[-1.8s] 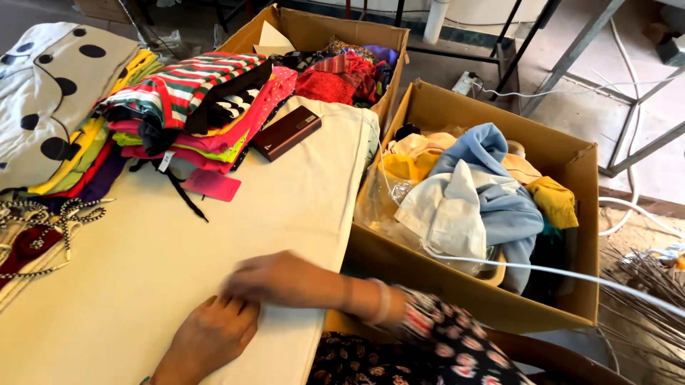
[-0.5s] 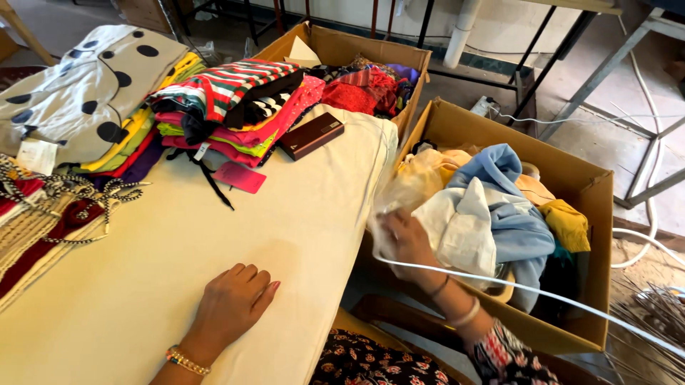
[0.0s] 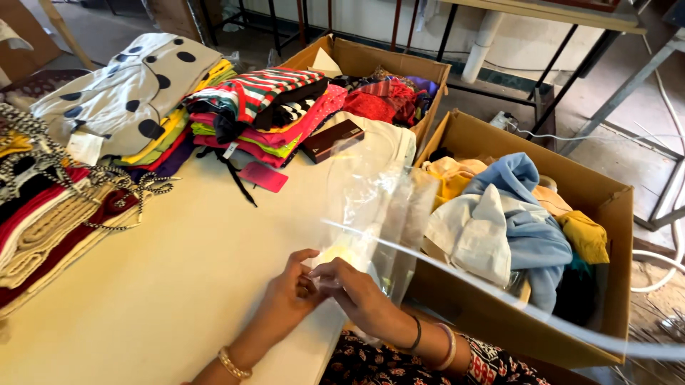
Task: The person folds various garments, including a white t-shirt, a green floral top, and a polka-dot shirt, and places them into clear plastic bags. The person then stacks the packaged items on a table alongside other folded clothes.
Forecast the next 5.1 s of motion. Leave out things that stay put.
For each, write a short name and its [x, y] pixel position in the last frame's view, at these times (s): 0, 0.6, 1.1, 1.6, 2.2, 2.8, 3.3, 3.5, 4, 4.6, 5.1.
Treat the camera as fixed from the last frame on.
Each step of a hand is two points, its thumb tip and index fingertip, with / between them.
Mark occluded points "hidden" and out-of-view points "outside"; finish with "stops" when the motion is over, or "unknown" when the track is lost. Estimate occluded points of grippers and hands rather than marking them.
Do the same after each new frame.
clear plastic bag: [369, 219] [343, 263] [237, 240] [158, 202] [187, 288] [212, 316] [192, 309] [189, 295] [158, 294] [202, 255] [225, 230]
left hand: [325, 294]/[315, 255] [281, 283]/[283, 243] [133, 232]/[139, 223] outside [43, 309]/[75, 268] [138, 302]/[138, 247] [197, 275]/[180, 245] [214, 329]/[206, 276] [175, 358]/[165, 292] [97, 315]/[64, 298] [271, 338]/[270, 277]
right hand: [331, 291]/[319, 276] [304, 302]/[283, 270] [331, 257]/[331, 217] [275, 200]/[280, 165] [222, 187]/[235, 208] [233, 193]/[254, 217] [243, 222]/[221, 189] [246, 213]/[227, 187] [252, 194]/[243, 193] [265, 163]/[259, 166] [269, 128]/[259, 126]

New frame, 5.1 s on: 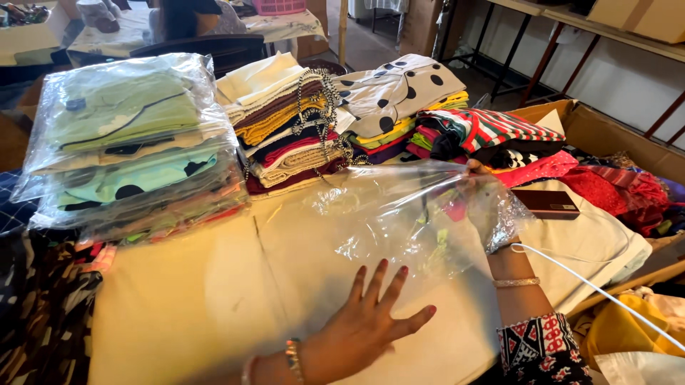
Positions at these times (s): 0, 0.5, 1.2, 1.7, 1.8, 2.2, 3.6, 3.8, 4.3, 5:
clear plastic bag: [391, 235] [400, 225] [425, 170] [335, 176] [336, 187] [354, 228] [356, 265] [355, 263] [351, 264] [348, 254]
left hand: [399, 353]/[432, 303] [403, 339]/[434, 322] [362, 271]/[363, 217] [314, 224]/[290, 174] [311, 225]/[288, 174] [295, 239]/[295, 193] [334, 272]/[334, 237] [334, 271]/[328, 236] [312, 254]/[306, 222] [349, 333]/[369, 292]
right hand: [479, 171]/[470, 166] [497, 168]/[484, 160] [466, 170]/[462, 154] [410, 198]/[394, 188] [399, 198]/[384, 193] [416, 200]/[412, 180] [411, 252]/[395, 227] [412, 251]/[397, 229] [419, 254]/[402, 235] [425, 222]/[413, 214]

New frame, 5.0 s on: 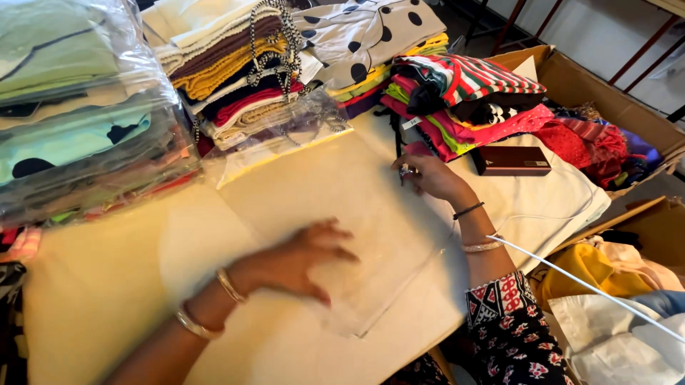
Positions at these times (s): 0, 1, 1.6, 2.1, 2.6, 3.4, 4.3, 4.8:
clear plastic bag: [326, 214] [315, 179] [306, 170] [345, 153] [316, 125] [369, 164] [341, 247] [336, 243]
left hand: [329, 298]/[350, 257] [316, 219]/[321, 230] [314, 219]/[314, 217] [270, 197]/[266, 184] [201, 157]/[138, 96] [342, 258]/[361, 221] [283, 316]/[304, 281] [325, 273]/[330, 226]
right hand: [407, 179]/[395, 171] [395, 205]/[377, 181] [374, 219]/[369, 202] [419, 159]/[425, 169] [440, 128]/[434, 126] [446, 205]/[433, 195] [490, 284]/[490, 272] [439, 255]/[432, 244]

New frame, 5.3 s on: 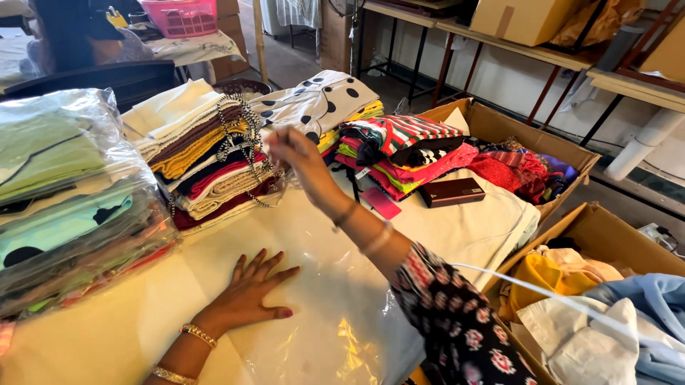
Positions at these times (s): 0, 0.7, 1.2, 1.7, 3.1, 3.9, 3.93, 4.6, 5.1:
grey polka-dot shirt: [316, 102] [316, 102] [316, 102] [315, 88] [311, 98] [322, 70] [324, 71] [332, 198] [333, 250]
left hand: [291, 317]/[296, 270] [291, 314]/[296, 267] [287, 296]/[289, 261] [324, 131]/[330, 117] [319, 116]/[321, 111] [303, 83]/[315, 68] [304, 87]/[316, 74] [299, 187]/[271, 153] [290, 255]/[272, 220]
right hand: [275, 146]/[269, 145] [342, 102]/[344, 100] [314, 156]/[311, 160] [303, 165]/[302, 165] [303, 170]/[303, 168] [313, 157]/[305, 162] [317, 153]/[307, 158] [326, 156]/[310, 162] [323, 202]/[312, 208]

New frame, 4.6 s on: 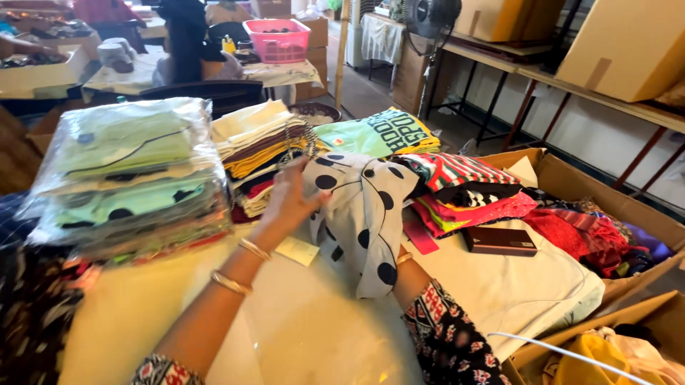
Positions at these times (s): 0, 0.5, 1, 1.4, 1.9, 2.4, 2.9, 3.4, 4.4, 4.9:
clear plastic bag: [321, 310] [321, 310] [321, 310] [321, 310] [321, 310] [321, 310] [321, 310] [325, 306] [351, 287] [332, 266]
grey polka-dot shirt: [359, 214] [353, 260] [337, 325] [338, 327] [356, 318] [417, 303] [570, 371] outside [350, 334] [319, 278]
left hand: [330, 199]/[311, 164] [307, 257]/[298, 224] [295, 326]/[270, 273] [303, 334]/[296, 279] [365, 323]/[366, 289] [345, 363]/[341, 338] outside/[371, 360] [356, 352]/[350, 349] [367, 357]/[372, 341] outside/[381, 369]
right hand: [363, 175]/[348, 179] [354, 218]/[343, 222] [359, 248]/[351, 241] [354, 292]/[337, 278] [364, 274]/[364, 282] [430, 274]/[428, 256] [597, 381]/[601, 337] outside/[471, 361] [366, 329]/[362, 316] [332, 267]/[316, 241]

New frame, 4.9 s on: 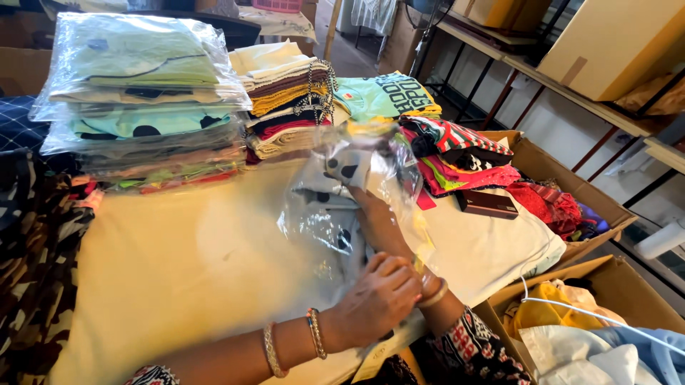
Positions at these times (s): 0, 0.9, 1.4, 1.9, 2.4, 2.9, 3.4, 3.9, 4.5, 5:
clear plastic bag: [353, 214] [337, 233] [351, 238] [364, 243] [355, 242] [341, 255] [344, 252] [341, 253] [333, 258] [333, 247]
grey polka-dot shirt: [348, 219] [348, 232] [357, 233] [361, 243] [345, 240] [337, 251] [336, 244] [340, 244] [341, 243] [334, 233]
left hand: [414, 299]/[417, 285] [388, 314]/[413, 278] [400, 312]/[418, 286] [285, 203]/[282, 192] [264, 200]/[258, 201] [257, 196]/[252, 196] [262, 195]/[249, 194] [290, 205]/[281, 182] [304, 237]/[304, 204] [406, 378]/[409, 351]
right hand: [361, 210]/[350, 184] [358, 203]/[353, 197] [347, 213]/[338, 198] [309, 231]/[309, 206] [311, 241]/[294, 229] [304, 250]/[283, 227] [291, 234]/[278, 208] [355, 265]/[336, 247] [423, 336]/[427, 311] [424, 333]/[425, 299]

